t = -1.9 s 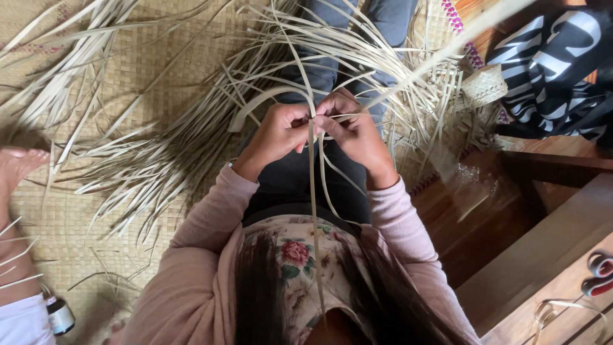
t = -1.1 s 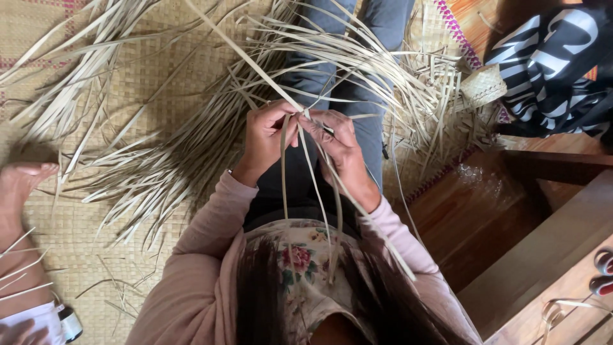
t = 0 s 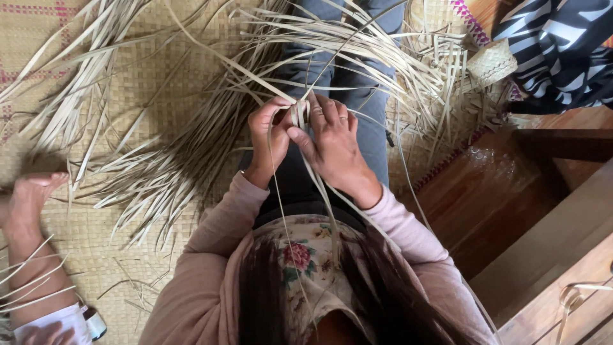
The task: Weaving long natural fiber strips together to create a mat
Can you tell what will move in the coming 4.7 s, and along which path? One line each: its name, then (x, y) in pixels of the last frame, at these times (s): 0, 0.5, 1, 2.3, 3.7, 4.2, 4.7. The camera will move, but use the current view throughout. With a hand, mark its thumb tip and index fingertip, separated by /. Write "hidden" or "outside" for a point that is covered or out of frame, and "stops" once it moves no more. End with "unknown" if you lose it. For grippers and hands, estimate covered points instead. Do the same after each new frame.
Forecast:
bunch of interwoven pale fiber strips: (300, 110) (298, 104) (293, 108) (281, 113) (279, 117) (285, 119) (287, 120)
left hand: (301, 107)/(295, 106) (301, 103)/(301, 106) (300, 106)/(305, 102) (279, 112)/(281, 116) (270, 121)/(274, 120) stops
right hand: (291, 130)/(309, 94) (303, 128)/(308, 95) (280, 130)/(276, 99) (281, 110)/(282, 103) (285, 123)/(276, 113) (287, 120)/(278, 118) (286, 134)/(277, 120)

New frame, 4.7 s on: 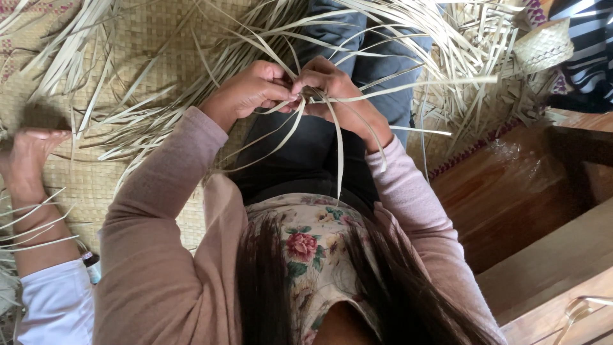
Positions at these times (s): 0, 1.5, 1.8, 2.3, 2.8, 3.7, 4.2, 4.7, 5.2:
bunch of interwoven pale fiber strips: (306, 95) (309, 92) (312, 92) (319, 98) (328, 94) (325, 106) (326, 100) (330, 94) (331, 95)
left hand: (289, 95)/(292, 92) (316, 104)/(294, 53) (315, 103)/(309, 71) (318, 108)/(322, 76) (335, 107)/(330, 65) (327, 129)/(333, 113) (327, 114)/(336, 82) (336, 113)/(338, 102) (331, 115)/(333, 107)
right hand: (303, 112)/(294, 95) (309, 79)/(311, 75) (316, 89)/(317, 77) (320, 89)/(325, 87) (328, 80)/(329, 76) (321, 95)/(326, 92) (326, 93)/(326, 81) (333, 91)/(335, 85) (332, 81)/(335, 80)

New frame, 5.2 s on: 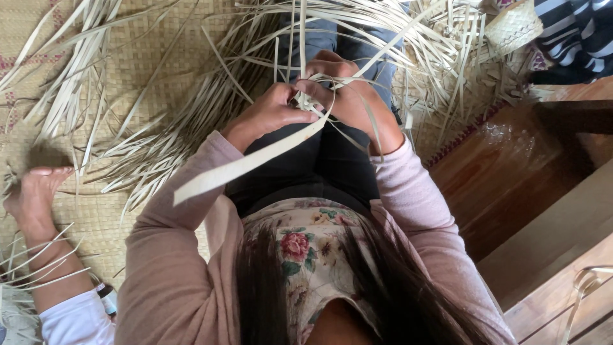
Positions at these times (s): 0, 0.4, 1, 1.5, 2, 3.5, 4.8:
bunch of interwoven pale fiber strips: (305, 101) (302, 97) (304, 101) (314, 68) (311, 59) (344, 43) (345, 107)
left hand: (310, 119)/(310, 111) (313, 118)/(314, 112) (313, 124)/(322, 102) (319, 61)/(326, 41) outside outside/(342, 17) (343, 112)/(345, 94)
right hand: (300, 87)/(303, 85) (303, 88)/(302, 90) (301, 87)/(301, 91) (304, 77)/(308, 74) (319, 93)/(312, 85) (331, 118)/(362, 27) (336, 124)/(341, 117)

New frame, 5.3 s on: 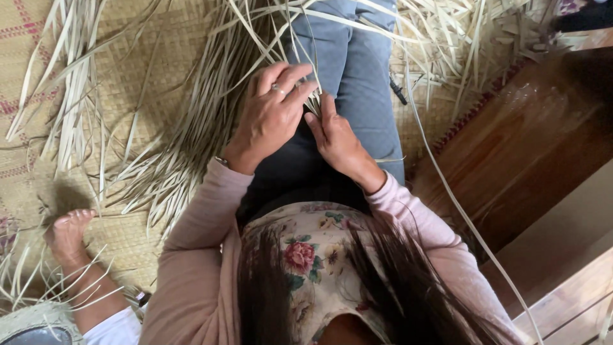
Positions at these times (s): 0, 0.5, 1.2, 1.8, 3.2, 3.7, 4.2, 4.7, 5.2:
bunch of interwoven pale fiber strips: (314, 100) (310, 99) (306, 88) (306, 86) (316, 91) (314, 90) (319, 92) (317, 90) (305, 94)
left hand: (306, 93)/(316, 78) (309, 96)/(290, 90) (302, 81)/(297, 81) (300, 84)/(296, 86) (310, 94)/(307, 91) (310, 92)/(304, 96) (310, 83)/(307, 84) (316, 93)/(313, 81) (309, 94)/(298, 85)
right hand: (310, 119)/(319, 93) (308, 121)/(317, 91) (311, 102)/(307, 86) (373, 27)/(353, 38) (317, 83)/(325, 84) (307, 119)/(327, 75) (325, 111)/(327, 77) (319, 110)/(317, 82) (306, 120)/(311, 79)

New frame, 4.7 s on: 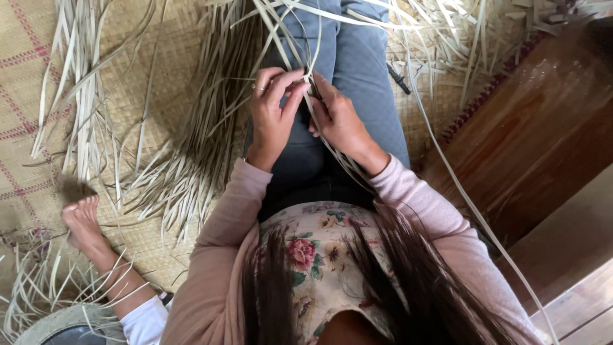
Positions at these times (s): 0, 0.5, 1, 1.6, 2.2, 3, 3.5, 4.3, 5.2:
bunch of interwoven pale fiber strips: (307, 80) (297, 86) (291, 84) (291, 48) (305, 55) (312, 35) (322, 47) (321, 62) (303, 69)
left hand: (307, 83)/(302, 71) (301, 85)/(288, 77) (284, 67)/(276, 67) outside (299, 14)/(305, 14) (307, 54)/(299, 42) (309, 63)/(310, 55) (338, 81)/(329, 61) (297, 80)/(290, 65)
right hand: (312, 101)/(308, 72) (301, 113)/(301, 69) (303, 109)/(296, 71) (308, 120)/(299, 114) (313, 119)/(324, 19) (315, 24)/(318, 27) (348, 16)/(345, 33) (328, 87)/(329, 60) (311, 87)/(307, 78)

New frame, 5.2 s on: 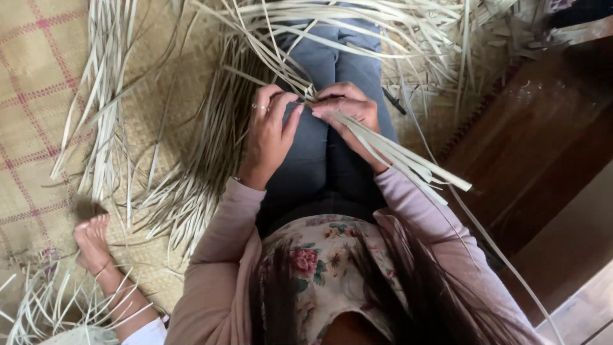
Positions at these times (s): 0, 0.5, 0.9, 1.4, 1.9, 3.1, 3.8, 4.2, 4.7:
bunch of interwoven pale fiber strips: (309, 99) (308, 105) (298, 114) (290, 100) (290, 106) (296, 108) (292, 101) (289, 99) (287, 104)
left hand: (303, 108)/(298, 95) (300, 106)/(302, 106) (300, 102)/(286, 86) (279, 76)/(264, 59) (248, 60)/(245, 46) (291, 112)/(290, 102) (291, 112)/(288, 104) (294, 98)/(291, 98) (293, 104)/(286, 106)
right hand: (316, 113)/(313, 106) (315, 122)/(312, 118) (308, 142)/(301, 134) (372, 142)/(347, 130) (333, 134)/(317, 98) (330, 144)/(310, 107) (343, 162)/(321, 126) (336, 166)/(325, 126) (290, 108)/(286, 97)

